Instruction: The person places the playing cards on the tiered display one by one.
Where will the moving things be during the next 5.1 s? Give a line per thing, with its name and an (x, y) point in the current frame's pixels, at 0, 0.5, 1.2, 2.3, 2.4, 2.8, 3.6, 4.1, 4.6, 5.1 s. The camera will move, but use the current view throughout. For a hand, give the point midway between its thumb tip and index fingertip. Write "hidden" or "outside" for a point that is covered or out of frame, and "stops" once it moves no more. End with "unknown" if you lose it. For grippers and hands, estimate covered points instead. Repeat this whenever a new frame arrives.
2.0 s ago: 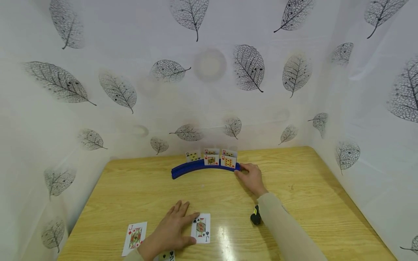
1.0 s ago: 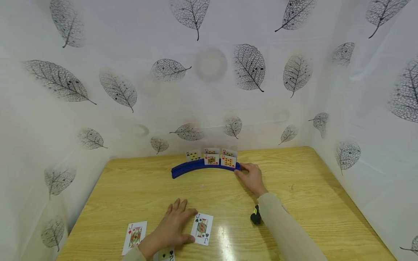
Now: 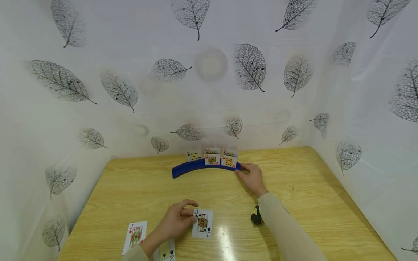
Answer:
jack of spades playing card: (202, 223) (197, 201) (191, 181) (194, 163) stops
left hand: (197, 213) (188, 196) (184, 177) (187, 162) stops

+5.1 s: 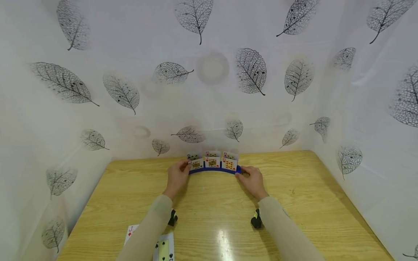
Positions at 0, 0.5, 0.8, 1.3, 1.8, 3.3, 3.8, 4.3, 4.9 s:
jack of diamonds playing card: (131, 231) (131, 231) (131, 231) (131, 231) (131, 231) (135, 240) (135, 239) (135, 237) (142, 227)
left hand: (190, 164) (185, 167) (179, 175) (163, 188) (146, 205) (132, 234) (133, 235) (132, 231) (133, 222)

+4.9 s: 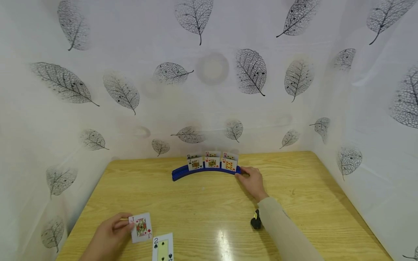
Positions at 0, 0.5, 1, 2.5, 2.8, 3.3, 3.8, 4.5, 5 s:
jack of diamonds playing card: (141, 227) (146, 207) (154, 190) (168, 165) (171, 164) (176, 163) stops
left hand: (133, 222) (138, 202) (146, 187) (162, 164) (164, 163) (169, 163) (172, 163) (173, 163) (170, 168)

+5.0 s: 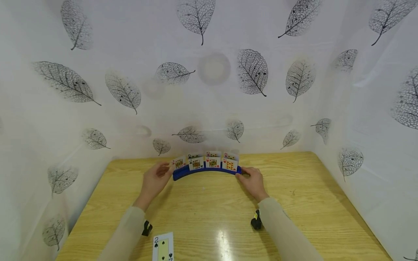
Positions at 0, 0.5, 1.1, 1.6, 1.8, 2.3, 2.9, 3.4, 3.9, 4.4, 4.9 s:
two of spades playing card: (163, 250) (163, 250) (163, 250) (163, 250) (163, 250) (164, 250) (163, 243) (163, 243) (161, 241) (162, 240) (166, 224)
left hand: (171, 168) (166, 182) (163, 208) (162, 231) (160, 237) (160, 241) (160, 240) (160, 238) (159, 237) (159, 230) (159, 218)

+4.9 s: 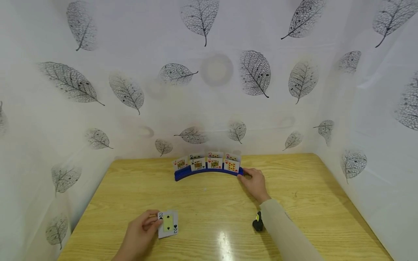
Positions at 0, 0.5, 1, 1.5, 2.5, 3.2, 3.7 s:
two of spades playing card: (168, 224) (168, 203) (173, 185) (177, 173) (180, 170) stops
left hand: (161, 218) (161, 200) (166, 185) (169, 174) (174, 170) stops

